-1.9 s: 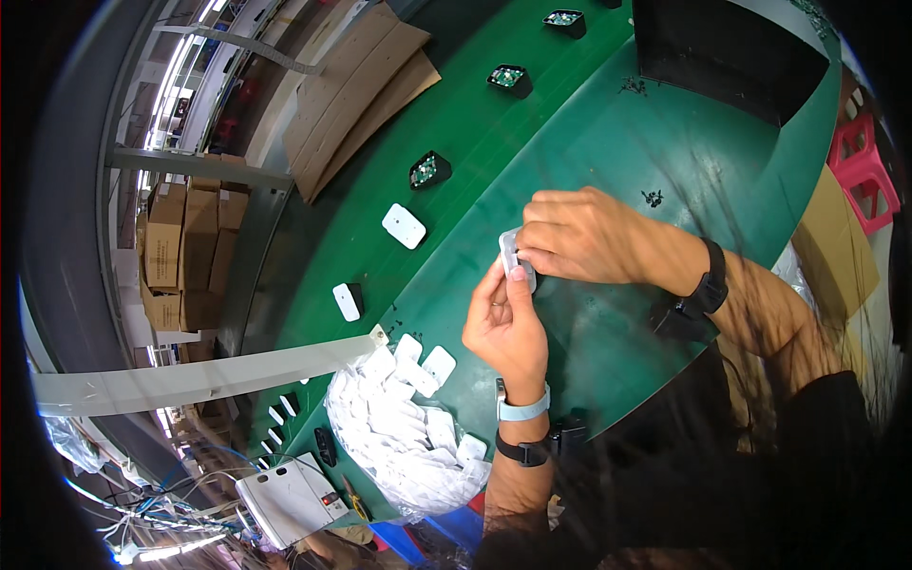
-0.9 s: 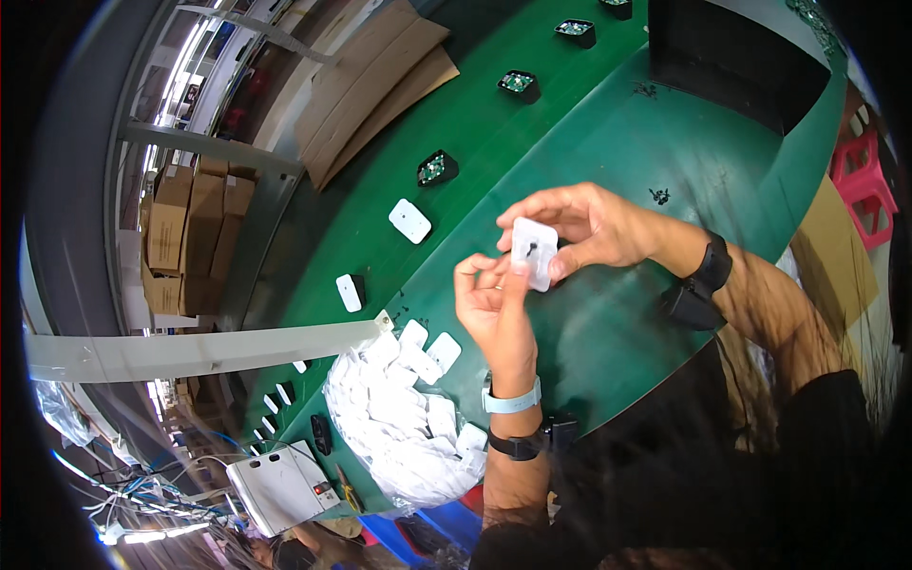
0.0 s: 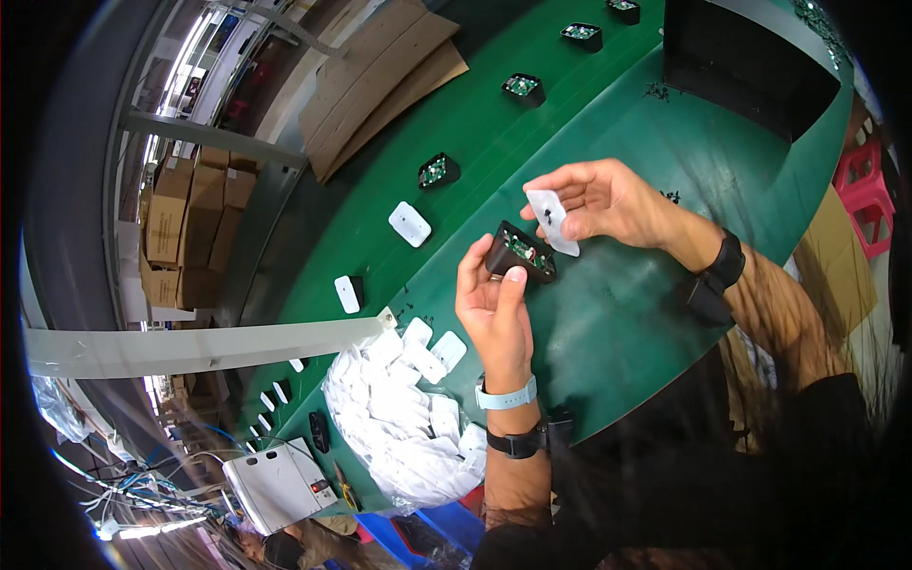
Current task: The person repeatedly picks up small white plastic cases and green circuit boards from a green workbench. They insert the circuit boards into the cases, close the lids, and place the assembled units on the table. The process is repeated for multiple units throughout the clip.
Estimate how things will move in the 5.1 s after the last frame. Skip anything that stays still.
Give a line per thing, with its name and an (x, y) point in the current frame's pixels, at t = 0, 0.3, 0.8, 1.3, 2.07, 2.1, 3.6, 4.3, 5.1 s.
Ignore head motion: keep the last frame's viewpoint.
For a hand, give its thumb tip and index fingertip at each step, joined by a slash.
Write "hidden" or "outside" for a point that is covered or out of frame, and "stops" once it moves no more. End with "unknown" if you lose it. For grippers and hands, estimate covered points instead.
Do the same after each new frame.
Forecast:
white plastic lid: (551, 222) (536, 233) (540, 234) (530, 242) (534, 206) (523, 198) (417, 202) stops
black case with circuit board: (522, 254) (523, 247) (526, 247) (515, 224) hidden hidden (426, 208) stops
white plastic lid: hidden hidden hidden hidden hidden hidden (472, 201) (522, 236) (527, 245)
left hand: (518, 267)/(483, 234) (534, 262)/(501, 232) (537, 263)/(504, 235) (519, 253)/(500, 223) (536, 225)/(505, 215) (534, 224)/(496, 214) (520, 229)/(521, 211) (509, 235)/(518, 227) (515, 225)/(529, 215)
right hand: (561, 234)/(528, 192) (552, 262)/(522, 214) (553, 270)/(528, 224) (547, 239)/(522, 194) (543, 200)/(518, 174) (535, 192)/(512, 168) (466, 230)/(454, 184) (580, 250)/(577, 243) (675, 177)/(677, 173)

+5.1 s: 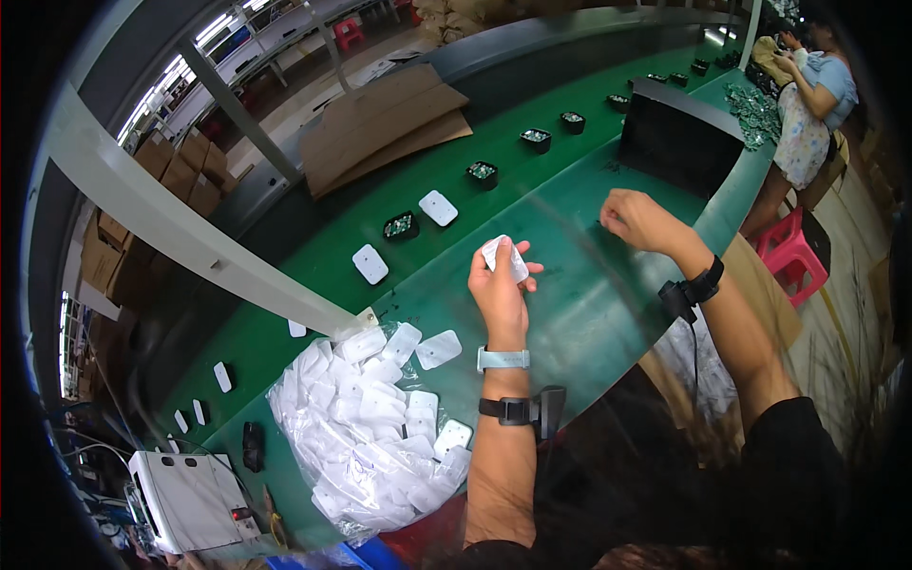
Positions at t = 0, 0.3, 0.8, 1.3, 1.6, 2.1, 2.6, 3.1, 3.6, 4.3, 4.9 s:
white plastic lid: (504, 259) (500, 252) (502, 263) (502, 262) (501, 261) (505, 259) (503, 256) (515, 227) (521, 223) (539, 223) (526, 232)
black case with circuit board: (400, 227) (400, 227) (400, 227) (400, 227) (400, 227) (400, 227) (400, 227) (400, 227) (360, 251) (492, 264) (501, 249)
small black pin: hidden (513, 228) (506, 254) (505, 255) (507, 257) (509, 261) (512, 241) (516, 220) (517, 217) (536, 217) (521, 226)
left hand: (499, 240)/(507, 239) (481, 245)/(501, 233) (483, 253)/(504, 260) (482, 255)/(504, 263) (485, 258)/(496, 253) (501, 261)/(503, 256) (500, 259)/(502, 253) (434, 243)/(425, 253) (365, 258)/(350, 239) (484, 244)/(496, 240) (494, 242)/(485, 226)
right hand: (610, 220)/(611, 220) (524, 229)/(522, 222) (517, 254)/(518, 247) (515, 258)/(514, 248) (514, 255)/(505, 241) (519, 258)/(510, 248) (521, 262)/(504, 245) (523, 224)/(499, 210) (526, 211)/(495, 211) (548, 200)/(506, 213) (525, 228)/(507, 213)

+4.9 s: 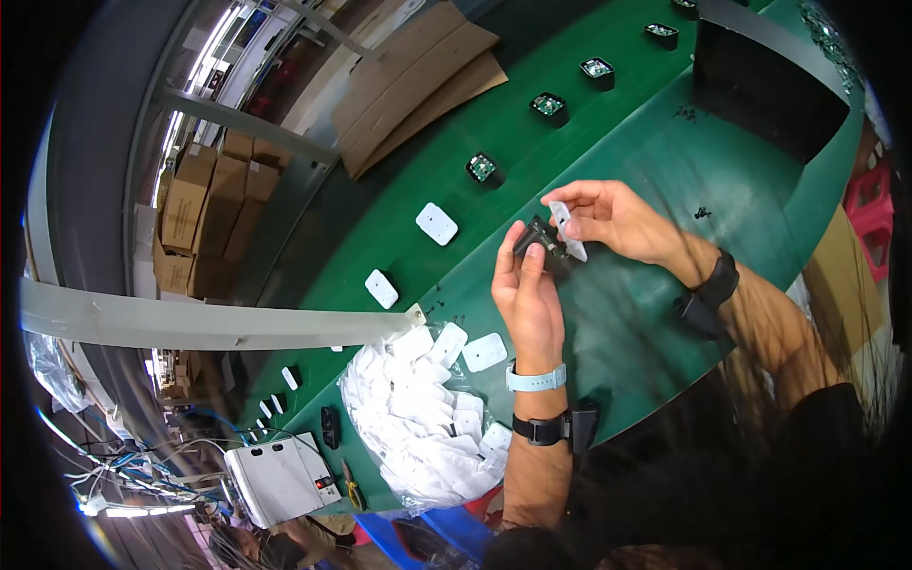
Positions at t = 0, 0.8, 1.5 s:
left hand: (529, 246)/(520, 220) (550, 248)/(530, 222) (545, 242)/(532, 215)
right hand: (564, 228)/(545, 204) (563, 265)/(545, 213) (564, 255)/(541, 217)

